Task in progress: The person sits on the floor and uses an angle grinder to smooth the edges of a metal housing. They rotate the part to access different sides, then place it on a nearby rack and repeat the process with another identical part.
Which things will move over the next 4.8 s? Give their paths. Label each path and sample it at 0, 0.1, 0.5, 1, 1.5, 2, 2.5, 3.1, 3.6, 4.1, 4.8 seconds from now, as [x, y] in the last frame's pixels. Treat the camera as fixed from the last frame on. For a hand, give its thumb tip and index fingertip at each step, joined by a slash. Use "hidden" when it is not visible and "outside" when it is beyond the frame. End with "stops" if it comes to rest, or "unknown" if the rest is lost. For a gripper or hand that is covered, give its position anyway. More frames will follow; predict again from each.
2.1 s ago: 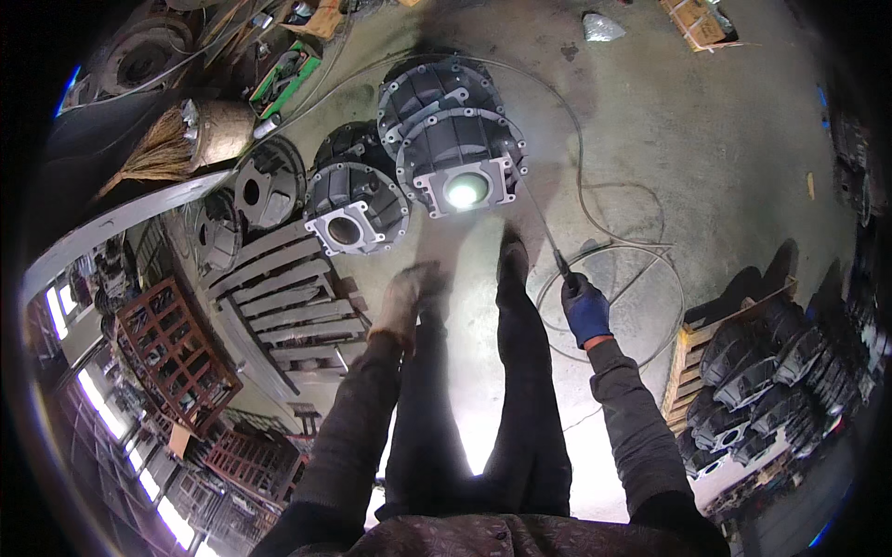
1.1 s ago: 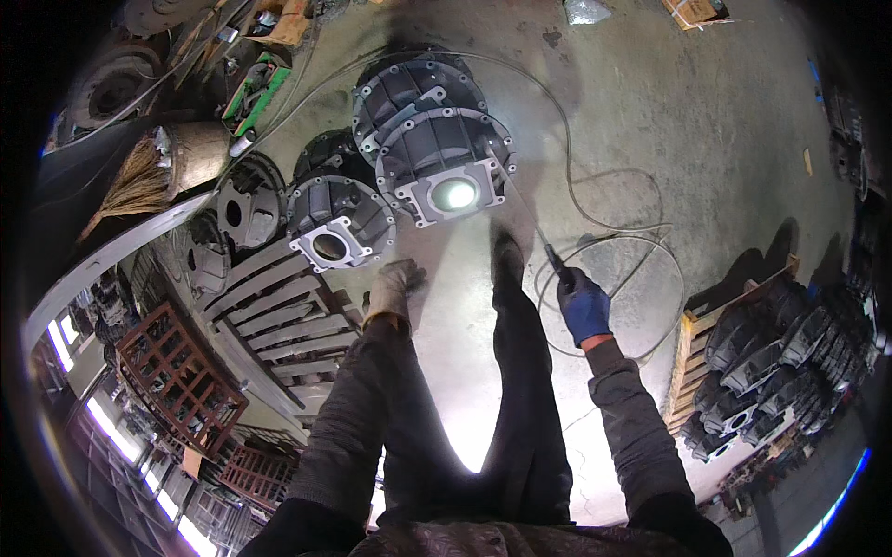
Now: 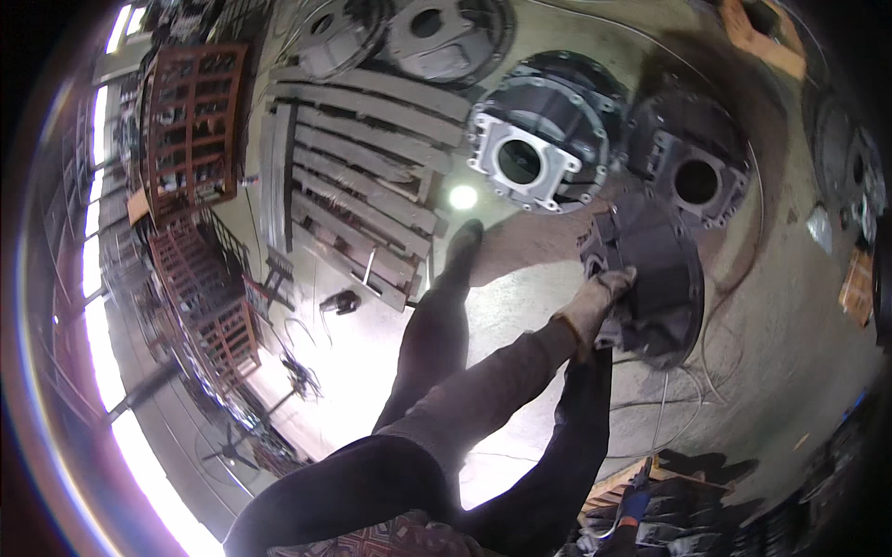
dark metal bell housing: [644, 281] [610, 289] [397, 228] [352, 196] stops
air blow gun with long nozzle: [654, 446] [666, 452] [663, 436] [662, 414] [603, 374] [528, 246] [627, 200] [548, 197] [621, 296] [635, 219] [620, 360]
left hand: [634, 300]/[633, 275] [593, 321]/[597, 288] [384, 253]/[381, 248] [356, 201]/[358, 201] [337, 226]/[341, 217] [400, 301]/[410, 293] [410, 301]/[422, 290] [397, 262]/[409, 258] [497, 164]/[511, 175] [509, 139]/[521, 151] [516, 135]/[532, 134]
right hand: [631, 486]/[638, 474] [634, 489]/[642, 477] [639, 464]/[648, 449] [628, 461]/[641, 444] [576, 408]/[586, 401] [549, 279]/[557, 272] [615, 251]/[621, 255] [558, 204]/[567, 209] [618, 333]/[623, 338] [639, 267]/[644, 269] [628, 402]/[632, 386]

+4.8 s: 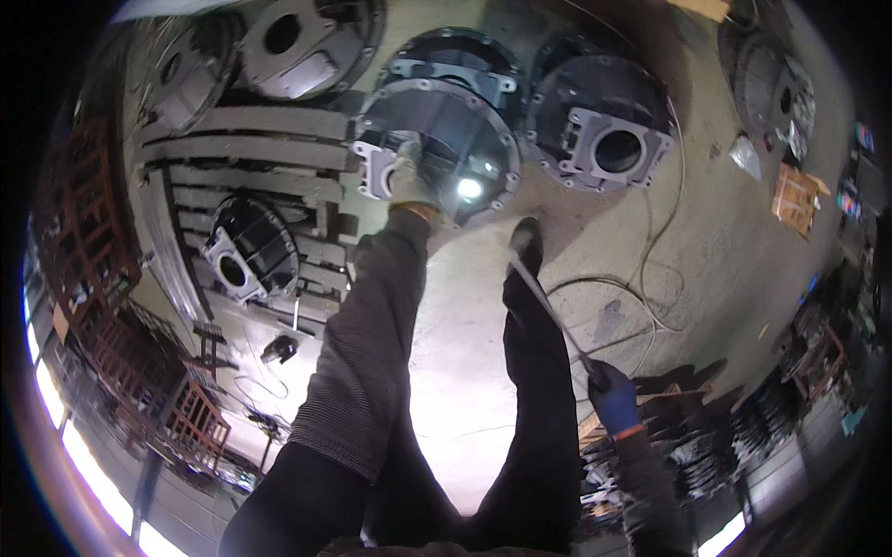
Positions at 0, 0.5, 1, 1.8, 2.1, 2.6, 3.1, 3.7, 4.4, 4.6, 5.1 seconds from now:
dark metal bell housing: [436, 153] [341, 266] [246, 262] stops
air blow gun with long nozzle: [573, 343] [659, 368] [616, 371] [475, 129] [494, 163] [528, 92] [475, 186] [566, 237] [690, 181] [639, 291] [567, 235]
left hand: [408, 143]/[424, 136] [323, 294]/[333, 279] [252, 270]/[257, 264] [269, 330]/[263, 305] [319, 334]/[325, 326] [316, 328]/[324, 314] [354, 317]/[361, 316] [373, 307]/[383, 308] [416, 336]/[424, 313] [451, 340]/[452, 323] [432, 321]/[446, 309]
right hand: [593, 379]/[592, 363] [634, 416]/[645, 389] [590, 418]/[590, 401] [497, 170]/[508, 171] [513, 207]/[524, 203] [550, 136]/[558, 140] [507, 224]/[510, 221] [584, 273]/[588, 274] [677, 224]/[673, 227] [641, 310]/[638, 311] [581, 282]/[582, 280]

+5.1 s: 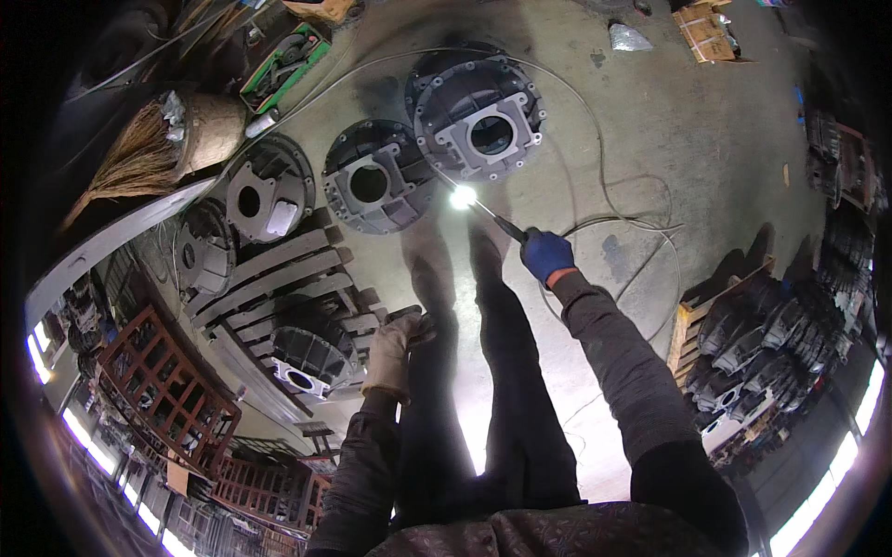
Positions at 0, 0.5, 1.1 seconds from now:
air blow gun with long nozzle: [496, 219] [586, 177] [558, 206]
left hand: [416, 327]/[425, 316] [442, 217]/[453, 217] [495, 230]/[499, 230]
right hand: [528, 245]/[531, 243] [597, 210]/[600, 213] [591, 217]/[595, 213]

